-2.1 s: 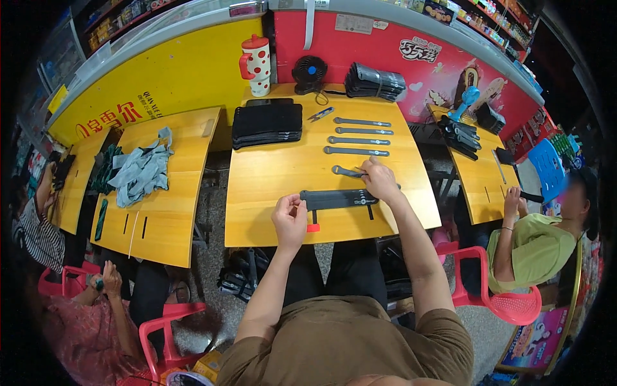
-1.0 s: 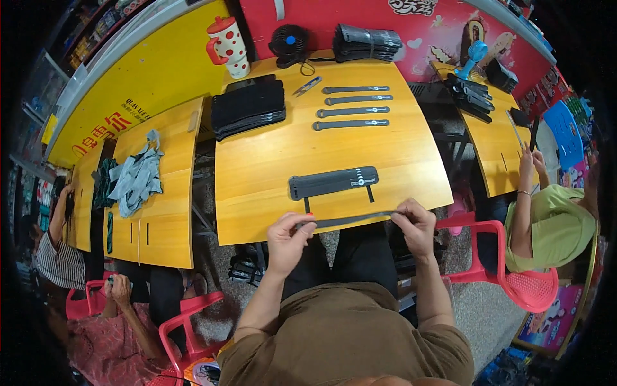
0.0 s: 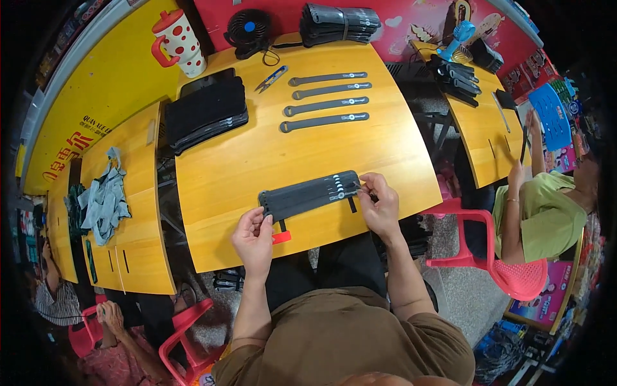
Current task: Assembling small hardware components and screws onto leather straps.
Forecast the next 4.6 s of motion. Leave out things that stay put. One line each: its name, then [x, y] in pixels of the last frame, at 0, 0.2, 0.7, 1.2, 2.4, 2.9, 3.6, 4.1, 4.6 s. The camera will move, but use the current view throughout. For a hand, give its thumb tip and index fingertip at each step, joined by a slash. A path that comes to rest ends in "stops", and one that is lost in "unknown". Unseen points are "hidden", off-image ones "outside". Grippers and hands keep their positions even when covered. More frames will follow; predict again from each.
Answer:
dark gray strap with white logo: [325, 121] [325, 121] [325, 121] [325, 121] [325, 121] [325, 121] [328, 118] [330, 210] [334, 261]
left hand: [269, 217]/[263, 209] [269, 217]/[263, 210] [270, 216]/[263, 209] [271, 216]/[264, 209] [272, 216]/[262, 207] [266, 212]/[259, 205] [268, 205]/[261, 198] [281, 222]/[273, 212] [318, 264]/[319, 259]
right hand: [362, 192]/[363, 179] [363, 192]/[364, 178] [364, 192]/[367, 179] [363, 191]/[365, 178] [368, 189]/[369, 181] [366, 185]/[370, 177] [311, 123]/[311, 118] [317, 224]/[311, 219] [356, 261]/[357, 257]

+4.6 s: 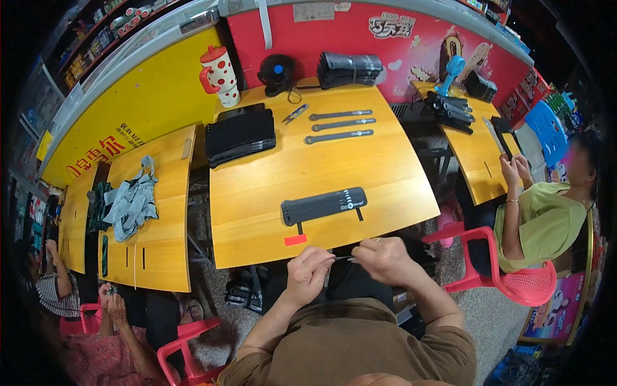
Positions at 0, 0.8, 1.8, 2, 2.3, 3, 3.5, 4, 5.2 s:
dark gray strap with white logo: [343, 258] [329, 218] [327, 216] [327, 216] [326, 215] [326, 215] [325, 215] [329, 213] [337, 209]
left hand: [329, 262]/[331, 256] [291, 226]/[291, 225] [288, 225]/[287, 225] [288, 224]/[287, 225] [288, 225]/[287, 225] [290, 226]/[287, 222] [291, 227]/[286, 225] [287, 222]/[285, 218] [328, 161]/[328, 140]
right hand: [363, 260]/[364, 255] [369, 211]/[370, 206] [367, 208]/[369, 204] [367, 208]/[369, 204] [367, 207]/[368, 204] [370, 206]/[371, 203] [370, 207]/[372, 204] [372, 207]/[372, 202] [365, 211]/[367, 208]

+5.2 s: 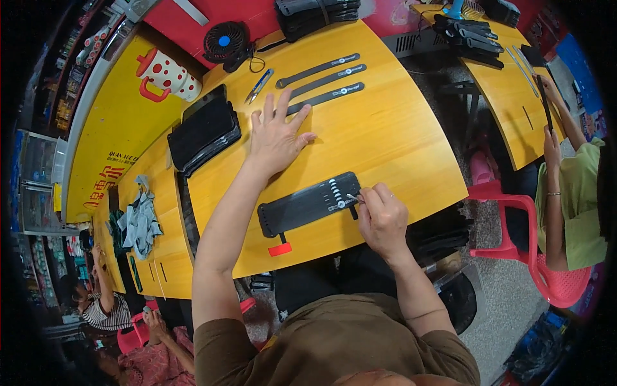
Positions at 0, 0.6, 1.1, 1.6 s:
dark gray strap with white logo: [326, 97] [327, 99] [332, 96] [327, 207]
left hand: [312, 135]/[306, 108] [289, 121]/[288, 113] [306, 113]/[301, 108] [296, 223]/[291, 223]
right hand: [364, 201]/[365, 197] [363, 197]/[366, 196] [363, 197]/[366, 197] [387, 200]/[385, 195]

